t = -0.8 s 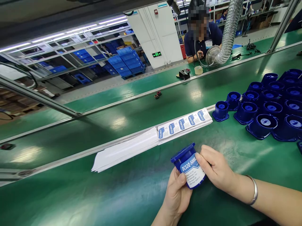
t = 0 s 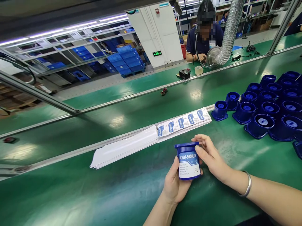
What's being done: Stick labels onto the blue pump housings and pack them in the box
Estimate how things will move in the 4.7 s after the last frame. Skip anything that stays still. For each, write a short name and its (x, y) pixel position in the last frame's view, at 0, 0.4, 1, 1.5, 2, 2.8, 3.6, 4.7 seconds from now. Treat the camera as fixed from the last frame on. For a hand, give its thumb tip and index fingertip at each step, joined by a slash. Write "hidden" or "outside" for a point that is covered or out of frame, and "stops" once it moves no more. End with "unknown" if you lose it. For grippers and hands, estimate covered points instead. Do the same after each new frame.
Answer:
blue pump housing with label: (188, 161) (194, 163) (185, 162) (189, 167) (197, 171) (200, 165) (197, 163) (198, 157)
left hand: (179, 156)/(192, 153) (185, 159)/(191, 150) (176, 153)/(192, 153) (181, 153)/(199, 162) (191, 157)/(202, 164) (209, 181)/(201, 153) (189, 155)/(195, 149) (206, 173)/(194, 145)
right hand: (197, 147)/(196, 138) (190, 156)/(191, 142) (189, 164)/(187, 147) (197, 166)/(186, 142) (198, 157)/(190, 153) (196, 150)/(193, 148) (201, 153)/(194, 144) (201, 143)/(197, 140)

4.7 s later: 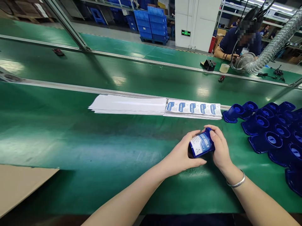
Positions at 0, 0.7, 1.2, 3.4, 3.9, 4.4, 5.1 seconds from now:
blue pump housing with label: (201, 144) (200, 143) (201, 139) outside outside outside hidden
left hand: (206, 160)/(200, 132) (203, 153)/(199, 127) (201, 150)/(193, 124) outside outside/(83, 223) outside outside/(16, 178)

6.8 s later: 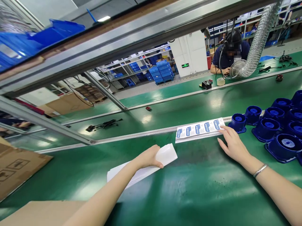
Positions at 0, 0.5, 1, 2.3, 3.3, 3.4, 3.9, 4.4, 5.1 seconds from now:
stack of white backing sheets: (143, 166) (187, 156) (200, 145) (202, 145) (200, 148) (201, 148) (199, 150) (197, 152) (199, 158)
left hand: (163, 167)/(160, 157) (204, 159)/(204, 156) (177, 159)/(167, 142) (179, 153)/(178, 144) (180, 153)/(179, 144) (181, 153)/(178, 142) (178, 150)/(176, 145) (176, 152)/(174, 148) (178, 157)/(175, 151)
right hand: (220, 139)/(217, 131) (209, 163)/(206, 156) (220, 153)/(216, 147) (222, 149)/(221, 129) (221, 142)/(220, 138) (224, 136)/(221, 136) (221, 141)/(219, 134) (218, 145)/(216, 137) (219, 148)/(216, 142)

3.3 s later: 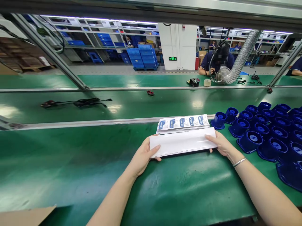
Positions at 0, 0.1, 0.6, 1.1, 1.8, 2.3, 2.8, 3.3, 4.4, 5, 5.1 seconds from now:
stack of white backing sheets: (183, 142) (184, 142) (182, 143) (180, 145) (184, 151) (182, 158) (183, 158) (182, 158) (117, 133) (123, 133) (122, 133)
left hand: (162, 145)/(161, 136) (163, 145)/(160, 134) (160, 142)/(157, 137) (158, 143)/(155, 140) (159, 149)/(156, 143) (182, 150)/(182, 154) (181, 153)/(183, 148) (183, 161)/(185, 151) (120, 139)/(124, 125) (131, 143)/(132, 124) (136, 139)/(134, 121)
right hand: (205, 136)/(203, 133) (207, 131)/(204, 132) (204, 135)/(202, 130) (201, 138)/(199, 132) (203, 141)/(199, 137) (202, 145)/(197, 139) (202, 146)/(196, 142) (202, 148)/(198, 146) (201, 146)/(197, 143) stops

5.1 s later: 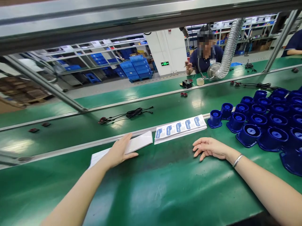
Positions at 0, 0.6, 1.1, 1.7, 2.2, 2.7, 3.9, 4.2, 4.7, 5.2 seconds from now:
sheet of blue and white labels: (180, 127) (177, 125) (178, 125) (191, 164) (192, 166) (191, 195) (192, 197) (193, 195) (182, 198) (180, 197)
single blue and white label: (161, 132) (161, 132) (160, 132) (165, 172) hidden hidden hidden hidden hidden hidden
left hand: (137, 152)/(133, 134) (177, 131)/(181, 126) (175, 131)/(180, 131) (189, 177)/(191, 168) (174, 168)/(174, 162) unknown
right hand: (197, 148)/(194, 146) (197, 148)/(193, 145) (195, 150)/(193, 147) (206, 131)/(204, 137) (202, 158)/(204, 158) (206, 207)/(203, 203) (198, 205)/(202, 210) (197, 200)/(202, 207) (205, 204)/(208, 205) (207, 197)/(210, 200)

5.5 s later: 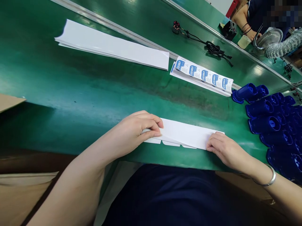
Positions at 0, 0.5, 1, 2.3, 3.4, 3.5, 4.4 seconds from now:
sheet of blue and white labels: (183, 135) (183, 135) (184, 132) (186, 131) (187, 128) (188, 128) (204, 112)
left hand: (162, 132)/(157, 139) (163, 131)/(158, 137) (162, 130)/(157, 137) (165, 129)/(157, 133) (163, 118)/(158, 120) (162, 117)/(160, 114) (183, 102)/(185, 78)
right hand: (209, 148)/(210, 153) (214, 153)/(214, 151) (219, 144)/(218, 148) (217, 137)/(219, 141) (217, 128)/(220, 132) (219, 128)/(221, 132) (193, 99)/(195, 92)

